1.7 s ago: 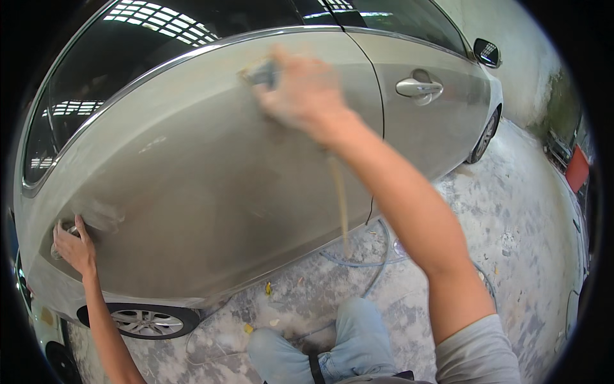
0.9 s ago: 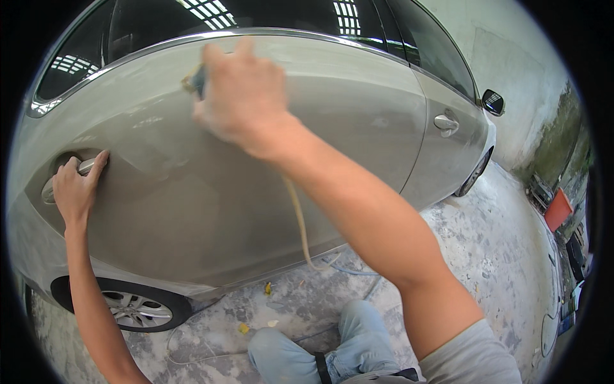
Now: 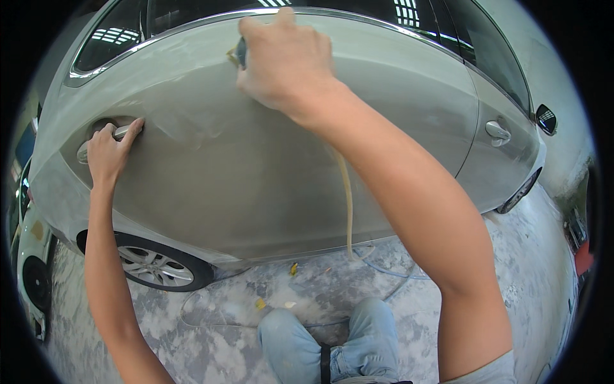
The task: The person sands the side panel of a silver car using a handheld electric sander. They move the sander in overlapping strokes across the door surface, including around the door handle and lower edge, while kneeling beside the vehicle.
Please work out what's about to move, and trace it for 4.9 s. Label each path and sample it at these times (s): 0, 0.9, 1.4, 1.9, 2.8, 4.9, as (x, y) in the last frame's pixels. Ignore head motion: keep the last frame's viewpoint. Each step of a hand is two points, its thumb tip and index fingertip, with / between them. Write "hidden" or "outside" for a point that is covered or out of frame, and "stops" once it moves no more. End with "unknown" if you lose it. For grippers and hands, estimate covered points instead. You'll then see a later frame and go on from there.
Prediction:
handheld sander with yellow pad: (240, 55) (422, 68) (470, 102) (423, 89) (228, 102) (468, 148)
left hand: (140, 121)/(114, 144) (123, 127)/(106, 138) (115, 126)/(105, 136) (122, 126)/(105, 126) (136, 120)/(113, 137) unknown
right hand: (251, 67)/(254, 39) (420, 67)/(434, 62) (468, 99)/(483, 92) (417, 97)/(435, 83) (239, 121)/(236, 104) (462, 146)/(478, 142)

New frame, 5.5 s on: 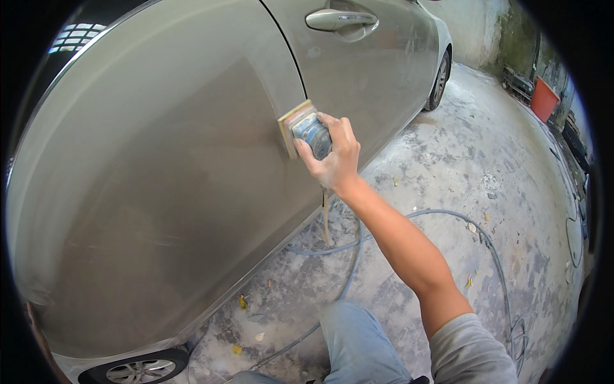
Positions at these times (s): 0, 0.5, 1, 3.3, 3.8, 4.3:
handheld sander with yellow pad: (308, 132) (277, 70) (131, 140) (72, 238) (86, 240) (242, 95)
right hand: (298, 139)/(319, 114) (267, 80)/(290, 51) (134, 159)/(137, 120) (92, 272)/(66, 249) (105, 272)/(80, 254) (232, 115)/(258, 77)

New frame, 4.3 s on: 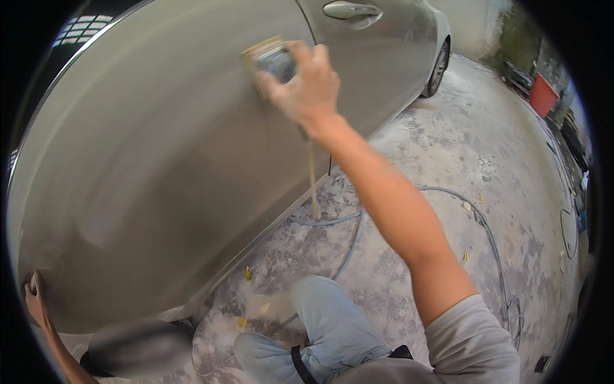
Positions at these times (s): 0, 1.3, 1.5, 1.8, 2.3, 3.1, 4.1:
handheld sander with yellow pad: (272, 63) (68, 262) (66, 288) (79, 241) (56, 272) (265, 57) (246, 18)
right hand: (263, 79)/(287, 50) (89, 280)/(64, 269) (85, 300)/(64, 297) (96, 250)/(70, 234) (75, 281)/(58, 275) (246, 64)/(277, 36) (225, 22)/outside

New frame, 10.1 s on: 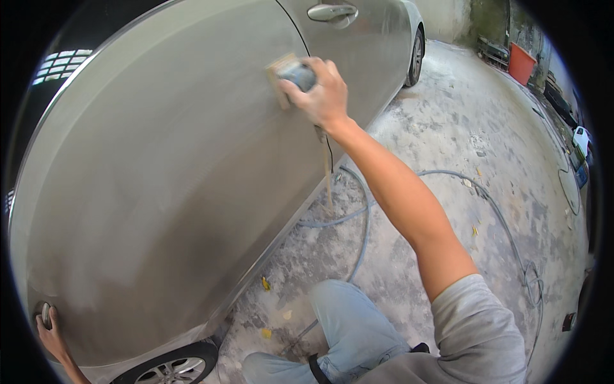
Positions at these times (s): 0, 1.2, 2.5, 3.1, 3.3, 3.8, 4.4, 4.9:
handheld sander with yellow pad: (295, 78) (107, 152) (37, 272) (35, 249) (36, 256) (28, 273) hidden hidden
left hand: (50, 308)/(37, 312) (56, 303)/(52, 320) unknown
right hand: (281, 84)/(302, 63) (120, 164)/(107, 135) (48, 282)/(29, 264) (36, 255)/(22, 228) (37, 262)/(25, 235) unknown

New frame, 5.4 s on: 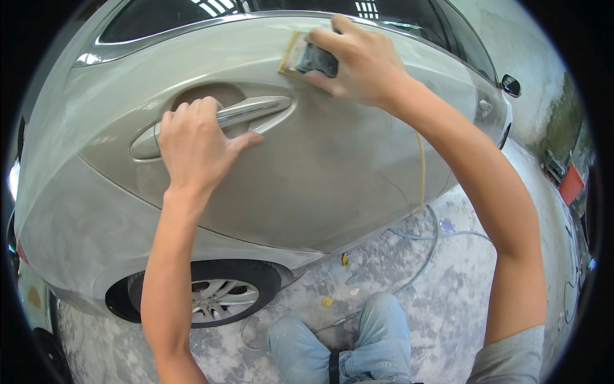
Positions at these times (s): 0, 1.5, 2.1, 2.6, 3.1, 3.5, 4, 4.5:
handheld sander with yellow pad: (311, 57) (329, 118) (362, 111) (306, 138) (232, 176) (289, 143) (182, 177) (255, 153)
left hand: (251, 137)/(217, 121) (254, 136)/(213, 118) (256, 104)/(227, 121) (236, 137)/(214, 125) (222, 208)/(250, 196) (290, 162)/(305, 184) (168, 206)/(197, 192) (246, 172)/(271, 196)
right hand: (316, 74)/(313, 42) (323, 121)/(340, 99) (345, 120)/(369, 97) (304, 159)/(322, 129) (234, 206)/(236, 170) (291, 166)/(306, 137) (187, 206)/(186, 174) (254, 177)/(259, 148)

